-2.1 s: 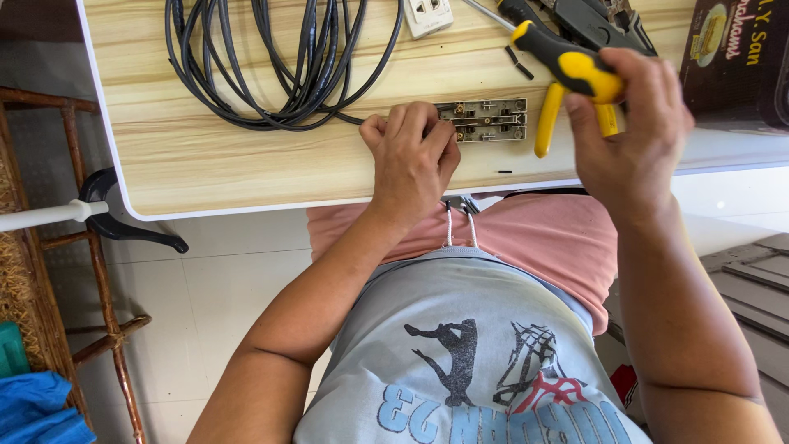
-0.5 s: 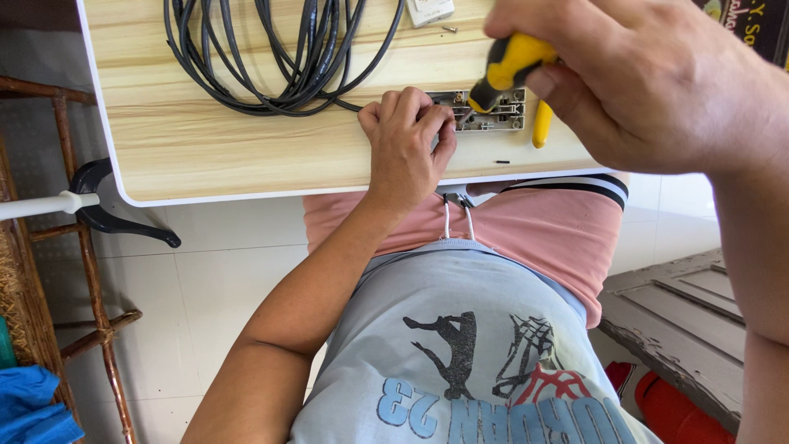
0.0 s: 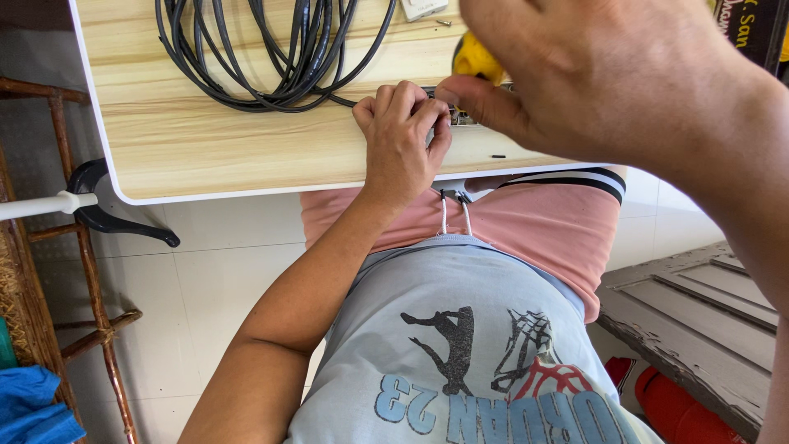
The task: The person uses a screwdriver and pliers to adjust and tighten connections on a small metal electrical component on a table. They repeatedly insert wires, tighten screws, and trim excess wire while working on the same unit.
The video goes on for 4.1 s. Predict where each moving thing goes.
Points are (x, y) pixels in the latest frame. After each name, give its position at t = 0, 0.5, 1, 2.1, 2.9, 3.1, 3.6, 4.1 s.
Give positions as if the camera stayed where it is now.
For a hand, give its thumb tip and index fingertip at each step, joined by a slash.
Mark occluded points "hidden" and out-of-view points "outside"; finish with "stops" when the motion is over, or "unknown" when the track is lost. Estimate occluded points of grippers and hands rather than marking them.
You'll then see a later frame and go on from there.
yellow and black screwdriver: (476, 62) (466, 66) (457, 78) (463, 35) (495, 45) (501, 54) (493, 75) (477, 60)
right hand: (464, 99)/(487, 20) (451, 105)/(476, 45) (450, 98)/(410, 19) (462, 48)/(481, 14) (503, 69)/outside (516, 73)/(492, 8) (502, 102)/(520, 34) (461, 94)/(494, 36)

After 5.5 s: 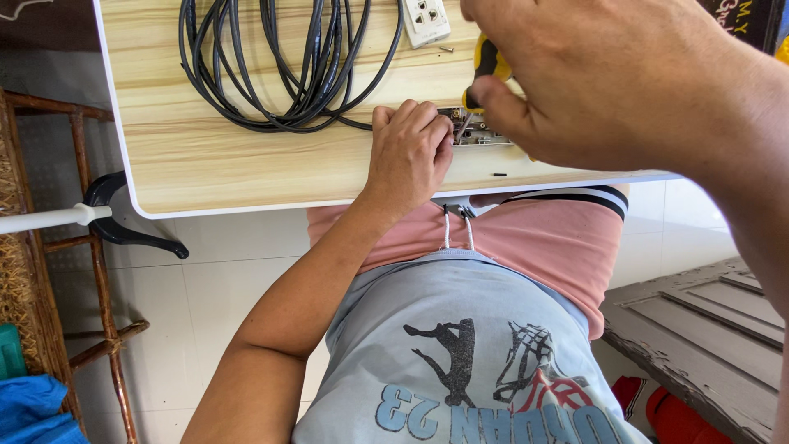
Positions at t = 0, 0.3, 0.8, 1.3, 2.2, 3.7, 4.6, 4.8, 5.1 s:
yellow and black screwdriver: (485, 69) (489, 90) (490, 102) (512, 88) (540, 75) (513, 92) (506, 81) stops
dark utility knife with yellow end: hidden hidden (544, 12) (544, 12) (544, 12) (544, 12) (544, 12) (589, 29) (591, 26)
left hand: (450, 141)/(447, 136) (448, 141)/(446, 133) (448, 140)/(444, 133) (442, 143)/(444, 136) (437, 149)/(454, 139) (449, 140)/(442, 140) (470, 133)/(484, 112) (468, 131)/(482, 116) (473, 132)/(482, 120)
right hand: (490, 90)/(507, 29) (484, 134)/(540, 73) (492, 142)/(535, 83) (498, 124)/(554, 47) (557, 91)/(562, 34) (540, 106)/(534, 59) (607, 27)/(615, 14) (595, 55)/(606, 25) (605, 59)/(616, 23)

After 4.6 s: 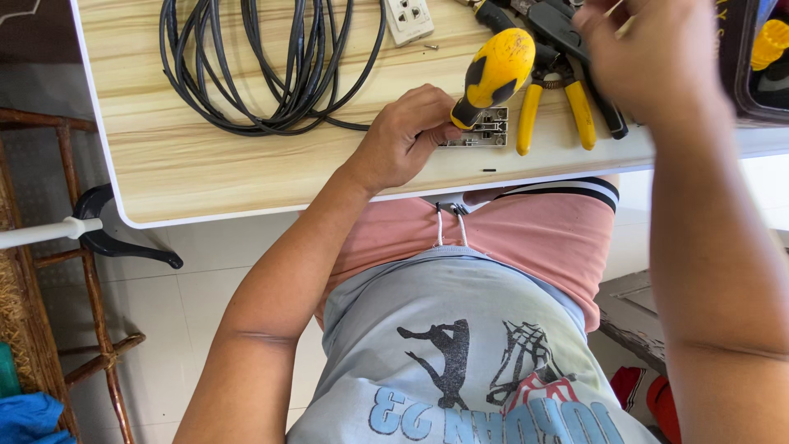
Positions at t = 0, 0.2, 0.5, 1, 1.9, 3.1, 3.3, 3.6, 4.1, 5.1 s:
yellow and black screwdriver: (487, 81) (485, 78) (484, 78) (488, 78) (491, 72) (480, 57) (489, 67) stops
dark utility knife with yellow end: (567, 31) (561, 29) (568, 24) (502, 200) (463, 210) (483, 213) (478, 211) (470, 209) (450, 218) (449, 219)
right hand: (585, 24)/(593, 10) (576, 51)/(585, 22) (585, 55)/(595, 19) (513, 214)/(506, 181) (456, 220)/(459, 186) (479, 232)/(476, 191) (469, 222)/(467, 197) (459, 220)/(457, 196) (442, 209)/(440, 197) (447, 201)/(434, 199)

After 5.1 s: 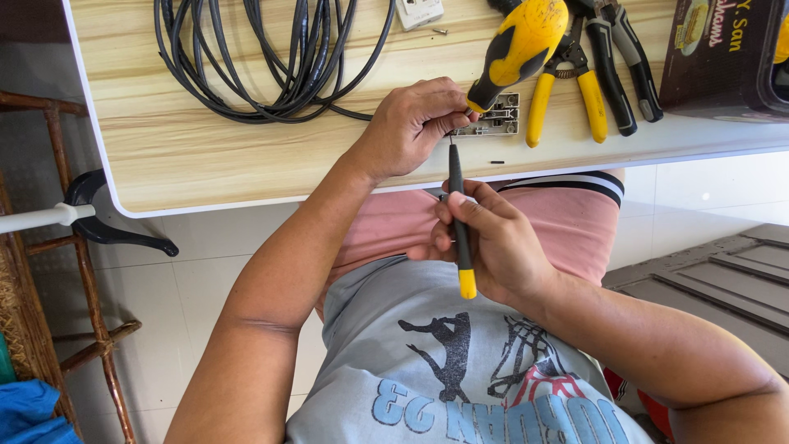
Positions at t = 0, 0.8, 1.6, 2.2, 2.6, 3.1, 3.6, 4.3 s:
yellow and black screwdriver: (509, 58) (510, 62) (511, 59) (511, 59) (511, 62) (518, 69) (507, 77) (489, 79)
dark utility knife with yellow end: (460, 212) (463, 213) (599, 9) hidden hidden hidden hidden hidden
left hand: (469, 120)/(476, 111) (470, 123)/(472, 117) (465, 120)/(475, 113) (465, 120)/(474, 108) (430, 144)/(446, 134) (429, 146)/(443, 133) (436, 143)/(451, 131) (434, 140)/(447, 131)
right hand: (458, 193)/(444, 191) (461, 199)/(451, 191) (612, 49)/(624, 6) (538, 79)/(537, 7) (537, 81)/(530, 10) (537, 91)/(541, 15) (522, 101)/(516, 34) (497, 106)/(497, 35)

